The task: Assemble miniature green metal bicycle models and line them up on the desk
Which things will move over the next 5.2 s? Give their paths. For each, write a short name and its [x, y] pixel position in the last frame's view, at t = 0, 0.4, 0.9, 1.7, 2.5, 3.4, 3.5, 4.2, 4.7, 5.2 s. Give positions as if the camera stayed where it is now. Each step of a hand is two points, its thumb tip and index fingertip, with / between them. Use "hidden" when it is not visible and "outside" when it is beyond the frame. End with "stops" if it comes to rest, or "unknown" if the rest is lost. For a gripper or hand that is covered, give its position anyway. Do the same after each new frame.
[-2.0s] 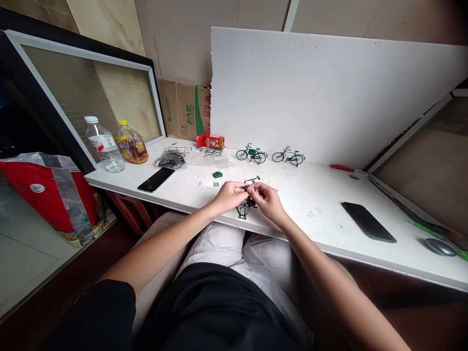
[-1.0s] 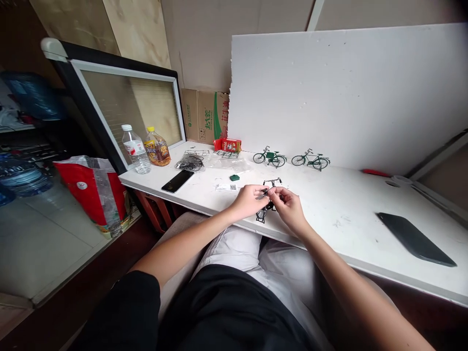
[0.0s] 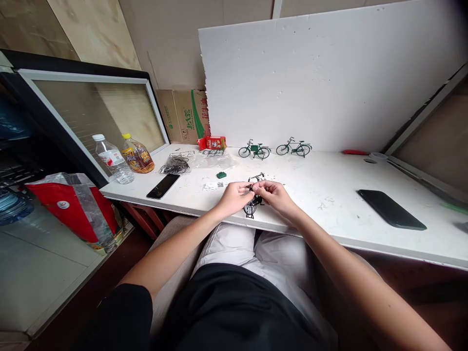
miniature green metal bicycle: [254, 198] [253, 197] [253, 198] [253, 199] [254, 198] [257, 190] stops
small thin screwdriver: [281, 184] hidden hidden hidden [279, 184] [276, 182] [275, 180] [270, 173] stops
left hand: [257, 194]/[258, 184] [257, 193]/[259, 185] [256, 193]/[258, 185] [257, 195]/[258, 185] [257, 195]/[258, 185] [256, 186]/[254, 178] [256, 186]/[254, 178] [260, 184]/[257, 172] [262, 186]/[260, 173] [262, 187]/[260, 174]
right hand: [256, 186]/[252, 191] [255, 186]/[252, 191] [253, 188]/[251, 191] [254, 187]/[253, 194] [253, 187]/[253, 189] [273, 170]/[271, 158] [274, 168]/[272, 164] [274, 169]/[281, 170] [272, 170]/[279, 172] [270, 171]/[278, 173]

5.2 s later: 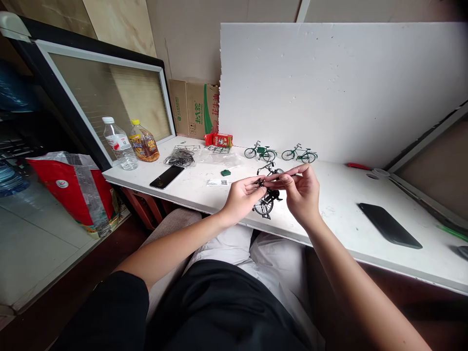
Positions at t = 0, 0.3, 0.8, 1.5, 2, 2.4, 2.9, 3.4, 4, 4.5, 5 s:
miniature green metal bicycle: [268, 192] [267, 192] [266, 192] [261, 181] [260, 181] [255, 177] [257, 180] [257, 181] [257, 181] [260, 184] [254, 179]
small thin screwdriver: [282, 177] [281, 179] [278, 181] [269, 182] [268, 182] [265, 181] [268, 183] [266, 183] [266, 183] [268, 184] [262, 182]
left hand: [270, 189]/[268, 176] [269, 190]/[268, 177] [268, 190]/[266, 176] [258, 184]/[259, 168] [256, 185]/[262, 168] [254, 182]/[259, 165] [255, 185]/[261, 171] [256, 185]/[261, 171] [255, 188]/[261, 175] [257, 191]/[263, 179] [253, 184]/[258, 171]
right hand: [283, 173]/[288, 176] [280, 176]/[287, 178] [276, 179]/[282, 180] [272, 184]/[267, 183] [272, 182]/[275, 195] [268, 183]/[267, 193] [266, 184]/[268, 186] [267, 183]/[268, 196] [265, 186]/[270, 192] [267, 183]/[272, 196] [265, 187]/[263, 190]

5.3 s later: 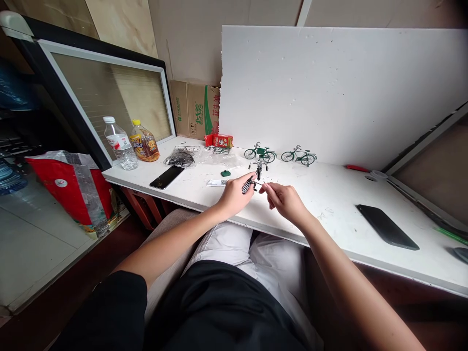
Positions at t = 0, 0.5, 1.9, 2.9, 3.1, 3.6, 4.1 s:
left hand: [252, 185]/[258, 173] [251, 183]/[258, 171] [253, 187]/[260, 175] [253, 189]/[261, 180] [254, 188]/[261, 180] [252, 190]/[260, 182] [252, 192]/[260, 187]

